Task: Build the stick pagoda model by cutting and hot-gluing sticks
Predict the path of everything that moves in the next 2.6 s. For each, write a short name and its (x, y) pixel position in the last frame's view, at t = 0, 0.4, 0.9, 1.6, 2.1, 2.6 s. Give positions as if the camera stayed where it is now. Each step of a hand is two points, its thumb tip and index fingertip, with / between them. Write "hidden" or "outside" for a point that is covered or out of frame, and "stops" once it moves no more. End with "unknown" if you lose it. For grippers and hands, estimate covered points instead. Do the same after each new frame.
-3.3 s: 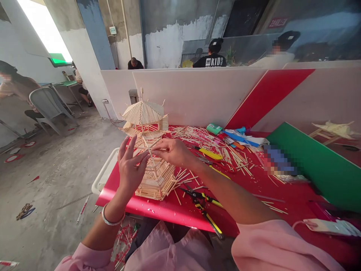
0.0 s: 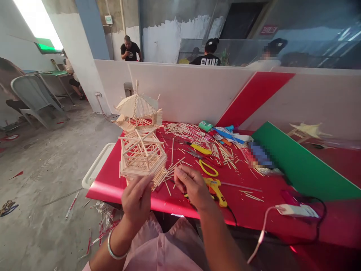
left hand: (149, 183)/(154, 174) (169, 174)/(172, 176) (184, 177)/(185, 164) (186, 162)/(193, 154) (186, 165)/(196, 157) (190, 179)/(205, 177)
right hand: (174, 169)/(174, 182) (174, 180)/(171, 184) (189, 160)/(190, 147) (204, 152)/(203, 146) (199, 157)/(198, 145) (205, 154)/(217, 147)

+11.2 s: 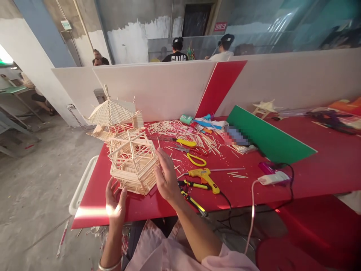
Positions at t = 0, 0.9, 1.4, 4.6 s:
left hand: (125, 187)/(112, 179) (122, 186)/(122, 182) (133, 177)/(134, 171) (98, 139)/(102, 139)
right hand: (158, 167)/(155, 148) (161, 178)/(153, 171) (158, 160)/(148, 159) (170, 135)/(162, 130)

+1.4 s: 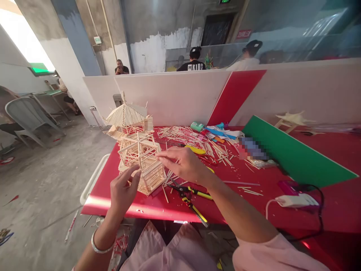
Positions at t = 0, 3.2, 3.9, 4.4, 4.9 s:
left hand: (138, 173)/(139, 168) (112, 136)/(116, 137) (121, 139)/(126, 143) (122, 151)/(128, 153) (118, 157)/(123, 160)
right hand: (161, 159)/(153, 158) (175, 138)/(167, 133) (147, 129)/(146, 127) (162, 149)/(161, 147) unknown

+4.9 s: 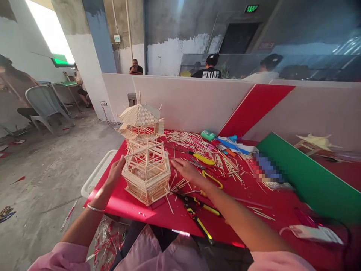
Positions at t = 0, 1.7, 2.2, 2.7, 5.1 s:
roofed stick pagoda model: (141, 124) (142, 125) (133, 124) (131, 121) (144, 124)
single wooden stick: hidden (177, 143) (172, 137) (168, 133) (198, 151)
left hand: (127, 156)/(131, 158) (140, 129)/(139, 133) (131, 118)/(129, 120) (130, 115)/(128, 117) (205, 171)/(204, 175)

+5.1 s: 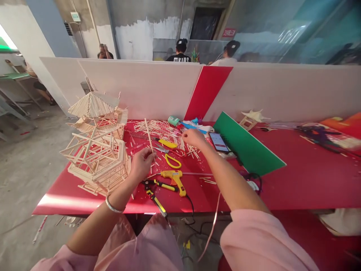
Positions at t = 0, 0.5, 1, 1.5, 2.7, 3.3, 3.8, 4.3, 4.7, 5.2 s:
single wooden stick: (149, 137) (153, 146) (154, 140) (148, 141) (139, 145) (156, 132) (153, 164) outside (100, 173) (101, 185)
chopsticks in clear wrapper: hidden hidden hidden hidden (155, 131) (161, 110) (148, 131) hidden (109, 180) (105, 187)
left hand: (155, 154)/(156, 158) (153, 153)/(154, 157) (154, 151)/(154, 156) (152, 152)/(154, 154) (146, 149)/(147, 152) (157, 145)/(159, 148) (155, 171)/(155, 178) unknown
right hand: (180, 138)/(181, 141) (183, 143)/(186, 140) (182, 142)/(185, 140) (176, 135)/(177, 135) (152, 134)/(153, 131) (155, 116)/(154, 118) (150, 158)/(149, 159) (166, 163)/(164, 164) (135, 184)/(128, 174) (148, 202)/(147, 201)

